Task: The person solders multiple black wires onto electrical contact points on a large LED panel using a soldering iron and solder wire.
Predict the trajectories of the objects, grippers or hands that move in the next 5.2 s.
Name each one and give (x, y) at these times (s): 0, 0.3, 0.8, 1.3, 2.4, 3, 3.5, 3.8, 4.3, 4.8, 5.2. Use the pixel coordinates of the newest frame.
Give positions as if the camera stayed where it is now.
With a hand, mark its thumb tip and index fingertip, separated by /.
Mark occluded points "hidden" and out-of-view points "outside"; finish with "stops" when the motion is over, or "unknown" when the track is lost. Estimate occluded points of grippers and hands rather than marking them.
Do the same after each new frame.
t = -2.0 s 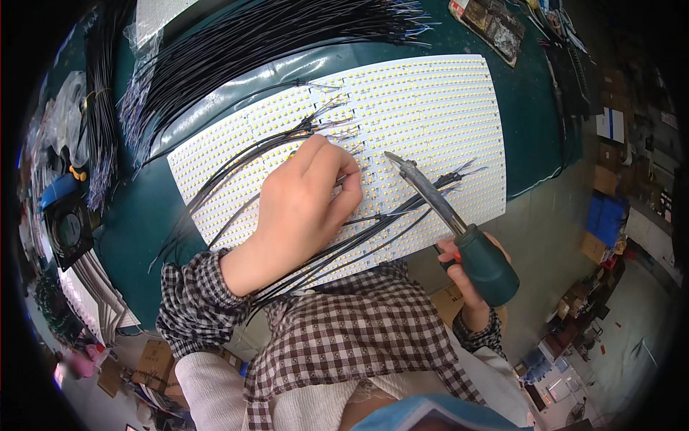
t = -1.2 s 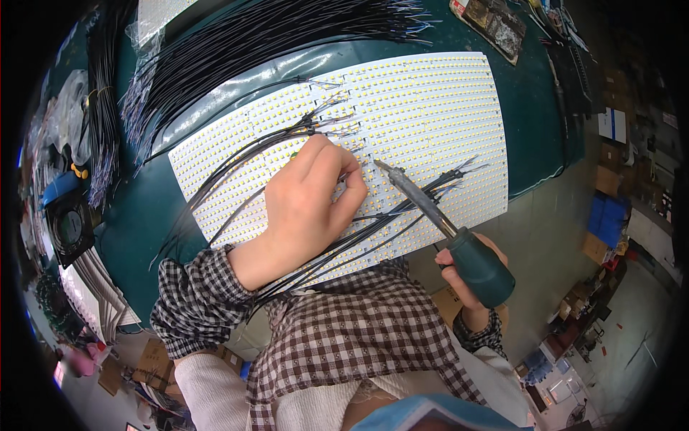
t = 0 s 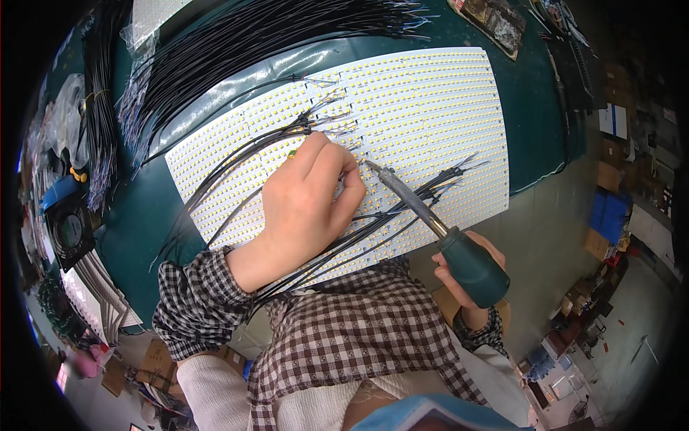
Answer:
green soldering gun: (451, 238) (453, 238) (466, 232) (496, 222) (480, 235) (460, 248) (452, 248) (452, 247) (459, 245) (468, 238) (466, 241)
black two-lead wire: (308, 195) (309, 195) (305, 195) (244, 241) stops
black two-lead wire: hidden hidden hidden (320, 227) (299, 211) (299, 210) (298, 209) (300, 210) (300, 208) (299, 211) (295, 203)
left hand: (347, 170)/(345, 171) (347, 170)/(345, 171) (348, 177)/(343, 172) (351, 222)/(353, 211) (343, 185)/(340, 183) (345, 188)/(342, 186) (345, 189)/(341, 186) (345, 189)/(342, 187) (345, 189)/(343, 184) (347, 194)/(346, 188) (349, 184)/(344, 180)
right hand: (434, 263)/(442, 245) (433, 265)/(443, 245) (436, 266)/(451, 238) (476, 263)/(468, 239) (458, 270)/(462, 239) (433, 279)/(444, 257) (424, 280)/(442, 248) (430, 272)/(443, 255) (431, 278)/(446, 247) (438, 268)/(450, 241) (435, 269)/(448, 243)

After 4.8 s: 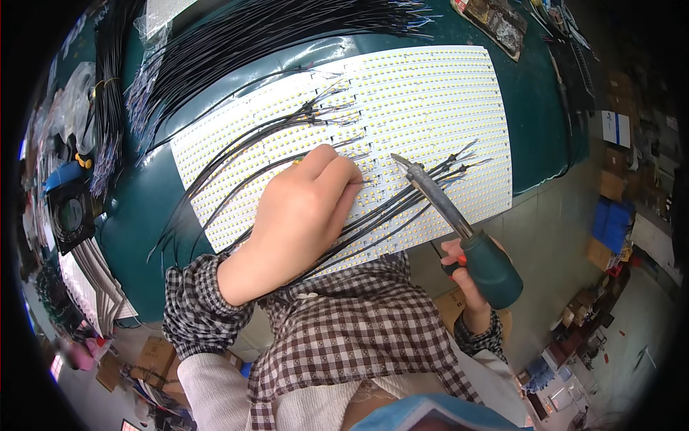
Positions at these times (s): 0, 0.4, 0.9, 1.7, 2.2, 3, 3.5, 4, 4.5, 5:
green soldering gun: (472, 239) (469, 242) (461, 246) (453, 248) (465, 246) (526, 227) (531, 227) (533, 230) (529, 236) (502, 238)
small bunch of black wires: (364, 226) (364, 226) (364, 226) (364, 226) (364, 226) (361, 205) (362, 201) (276, 128) (281, 132) (281, 132)
black two-lead wire: (301, 205) (299, 196) (297, 196) (299, 198) (300, 196) (248, 229) stops
black two-lead wire: hidden hidden hidden hidden hidden hidden hidden hidden (303, 219) (275, 211)
left hand: (351, 190)/(350, 183) (353, 180)/(348, 175) (352, 179)/(349, 177) (353, 181)/(351, 179) (353, 180)/(351, 177) (333, 238)/(349, 206) (326, 221)/(330, 218) (268, 183)/(279, 172) (395, 217)/(399, 204) (341, 191)/(336, 185)
right hand: (441, 270)/(453, 242) (438, 270)/(451, 244) (432, 277)/(447, 246) (437, 271)/(445, 257) (435, 276)/(449, 250) (501, 265)/(495, 233) (509, 264)/(501, 229) (508, 269)/(505, 230) (503, 275)/(498, 238) (481, 276)/(475, 238)

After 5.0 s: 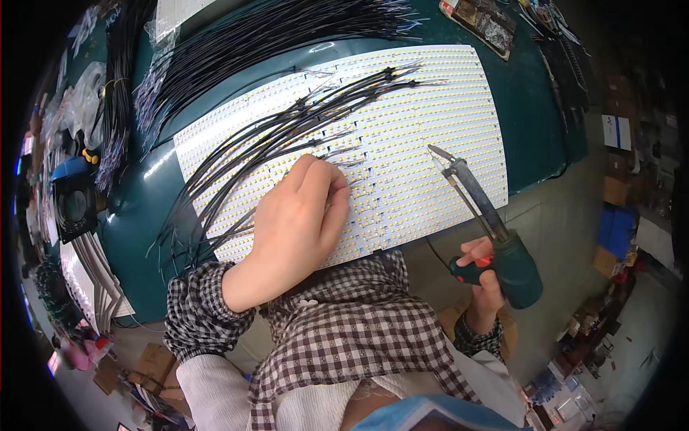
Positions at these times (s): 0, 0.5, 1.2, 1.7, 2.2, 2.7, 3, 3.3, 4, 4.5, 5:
green soldering gun: (504, 239) (465, 258) (453, 259) (451, 258) (452, 258) (452, 259) (457, 259) (453, 258) (461, 260) (464, 257) (468, 256)
left hand: (340, 191)/(335, 184) (350, 192)/(343, 186) (349, 191)/(344, 188) (349, 192)/(344, 187) (349, 190)/(344, 187) (348, 190)/(343, 187) (349, 189)/(344, 186) (350, 191)/(344, 185) (351, 190)/(346, 187) (350, 191)/(345, 187) (354, 188)/(351, 184)
right hand: (483, 278)/(476, 240) (438, 287)/(448, 263) (430, 282)/(443, 266) (428, 280)/(440, 266) (429, 281)/(442, 266) (428, 278)/(444, 267) (432, 278)/(444, 265) (432, 278)/(443, 265) (443, 278)/(448, 271) (432, 287)/(449, 258) (438, 285)/(455, 254)

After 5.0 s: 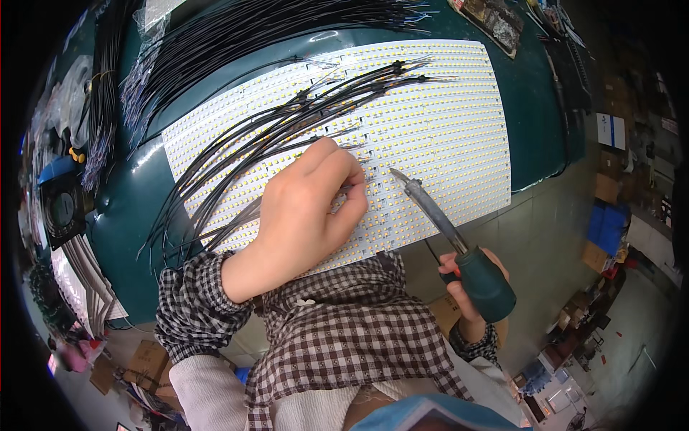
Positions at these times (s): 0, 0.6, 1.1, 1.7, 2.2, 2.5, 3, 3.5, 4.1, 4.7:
green soldering gun: (467, 254) (464, 258) (457, 259) (455, 258) (464, 257) (476, 252) (493, 241) (517, 242) (510, 250) (475, 259)
black two-lead wire: hidden hidden hidden hidden hidden hidden hidden (298, 111) (285, 195) (276, 212)
left hand: (354, 186)/(352, 182) (351, 187)/(352, 181) (353, 188)/(351, 181) (353, 187)/(352, 180) (354, 185)/(353, 180) (350, 193)/(349, 183) (291, 150)/(287, 145) (355, 117)/(356, 106) (361, 204)/(364, 195) (348, 200)/(343, 197)
right hand: (437, 284)/(453, 252) (432, 291)/(449, 261) (432, 284)/(446, 267) (431, 281)/(445, 264) (434, 288)/(449, 261) (443, 282)/(452, 264) (472, 278)/(463, 258) (494, 279)/(488, 252) (489, 288)/(481, 261) (443, 291)/(450, 267)

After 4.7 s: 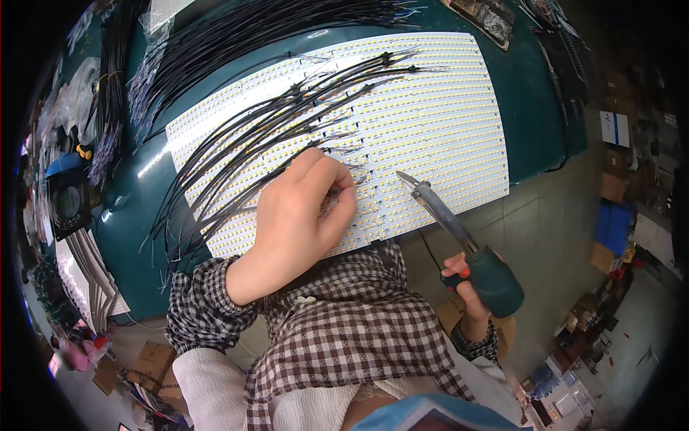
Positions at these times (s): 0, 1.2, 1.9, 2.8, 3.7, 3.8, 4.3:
green soldering gun: (478, 253) (452, 259) (460, 259) (458, 258) (458, 259) (461, 258) (483, 246)
right hand: (446, 286)/(453, 262) (428, 284)/(441, 268) (433, 285)/(447, 266) (433, 282)/(447, 268) (430, 283)/(446, 268) (432, 286)/(448, 267) (452, 273)/(457, 264)

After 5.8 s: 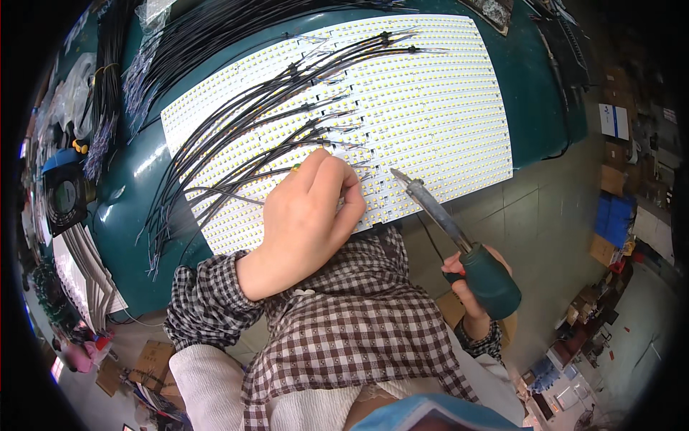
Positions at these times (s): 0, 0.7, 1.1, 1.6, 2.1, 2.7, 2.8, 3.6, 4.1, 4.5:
green soldering gun: (472, 251) (455, 256) (464, 256) (468, 255) (464, 258) (459, 259) (459, 259) (454, 259) (468, 257) (508, 234)
black two-lead wire: (264, 204) (265, 205) (265, 207) (267, 208) (271, 205) (272, 206) (272, 206) (273, 206) (273, 206) (315, 200)
right hand: (440, 285)/(452, 259) (431, 280)/(446, 264) (431, 286)/(448, 262) (437, 285)/(450, 259) (437, 283)/(450, 267) (435, 281)/(449, 269) (435, 281)/(449, 270) (423, 291)/(447, 259) (436, 288)/(452, 263) (484, 269)/(479, 246)

